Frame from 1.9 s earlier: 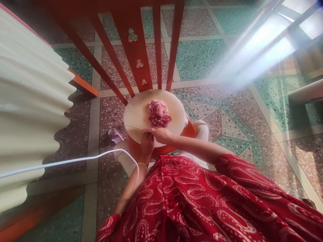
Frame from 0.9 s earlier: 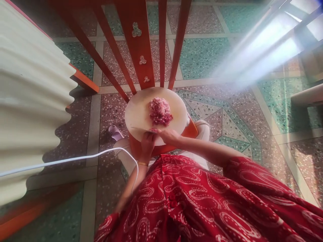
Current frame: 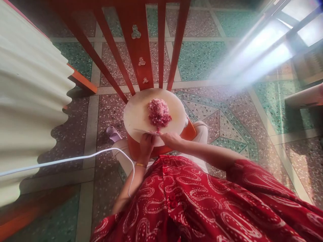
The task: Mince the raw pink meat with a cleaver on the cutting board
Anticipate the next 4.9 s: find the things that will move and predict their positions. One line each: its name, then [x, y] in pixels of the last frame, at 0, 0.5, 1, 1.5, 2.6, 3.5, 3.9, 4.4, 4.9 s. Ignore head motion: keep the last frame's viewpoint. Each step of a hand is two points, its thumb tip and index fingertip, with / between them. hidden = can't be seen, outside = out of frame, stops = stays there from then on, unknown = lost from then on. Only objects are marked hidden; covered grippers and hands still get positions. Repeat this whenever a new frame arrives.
steel cleaver: [150, 133] [158, 127] [142, 130] [155, 130] [155, 134] [155, 134] [143, 132] [152, 130] [154, 134]
right hand: [163, 138]/[160, 136] [173, 133]/[169, 131] [159, 137]/[155, 135] [171, 136]/[167, 133] [168, 139]/[164, 137] [170, 139]/[167, 137] [159, 136]/[156, 135] [166, 133]/[161, 130] [167, 140]/[164, 137]

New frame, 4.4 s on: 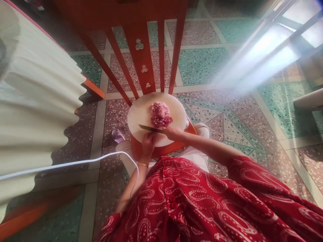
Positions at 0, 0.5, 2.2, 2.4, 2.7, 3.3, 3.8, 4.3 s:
steel cleaver: [153, 130] [155, 134] [155, 134] [147, 131] [156, 132] [156, 134] [159, 123] [150, 132]
right hand: [166, 133]/[162, 130] [167, 139]/[164, 137] [167, 139]/[165, 137] [161, 135]/[159, 133] [171, 136]/[168, 135] [168, 139]/[165, 137] [170, 131]/[166, 130] [163, 138]/[160, 136]

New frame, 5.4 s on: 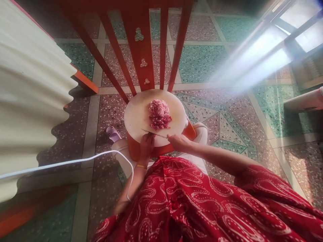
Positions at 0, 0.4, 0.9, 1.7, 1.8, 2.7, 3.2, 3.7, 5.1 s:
steel cleaver: [157, 134] [150, 132] [155, 127] [153, 133] [157, 134] [147, 132] [143, 131] [158, 136] [142, 130]
right hand: [172, 141]/[168, 140] [165, 139]/[162, 136] [166, 133]/[163, 131] [166, 139]/[163, 138] [169, 141]/[166, 139] [162, 139]/[159, 137] [160, 138]/[158, 136] [172, 142]/[169, 140] [157, 137]/[155, 135]

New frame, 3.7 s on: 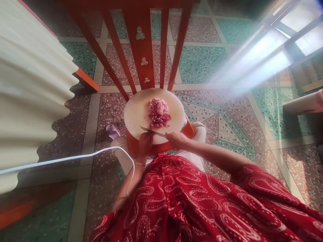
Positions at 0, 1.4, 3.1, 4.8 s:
steel cleaver: [156, 133] [140, 127] [152, 111] [154, 95]
pile of raw pink meat: [159, 112] [159, 112] [153, 115] [153, 115]
left hand: [152, 136]/[153, 135] [151, 136]/[152, 136] [141, 131]/[143, 128] unknown
right hand: [170, 140]/[167, 137] [155, 134]/[153, 133] [158, 121]/[155, 112] [169, 122]/[165, 111]

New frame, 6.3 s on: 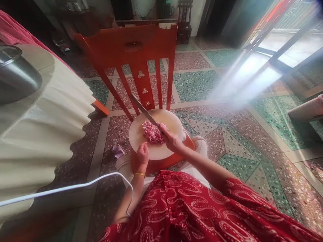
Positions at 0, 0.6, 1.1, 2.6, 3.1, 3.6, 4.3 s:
steel cleaver: [147, 115] [156, 135] [149, 122] [152, 109] [155, 126] [152, 120] [154, 123]
right hand: [164, 137]/[160, 128] [164, 144]/[165, 141] [164, 140]/[164, 136] [165, 130]/[167, 129] [162, 131]/[165, 130] stops

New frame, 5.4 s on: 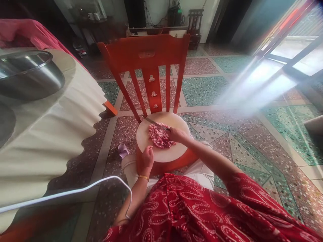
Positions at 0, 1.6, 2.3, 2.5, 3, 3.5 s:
steel cleaver: [158, 125] [169, 117] [167, 130] [161, 113] [165, 132] [166, 125]
right hand: [166, 131]/[168, 131] [182, 133]/[180, 130] [176, 135]/[174, 128] [176, 133]/[173, 125] [174, 138]/[171, 131] [177, 133]/[175, 127]

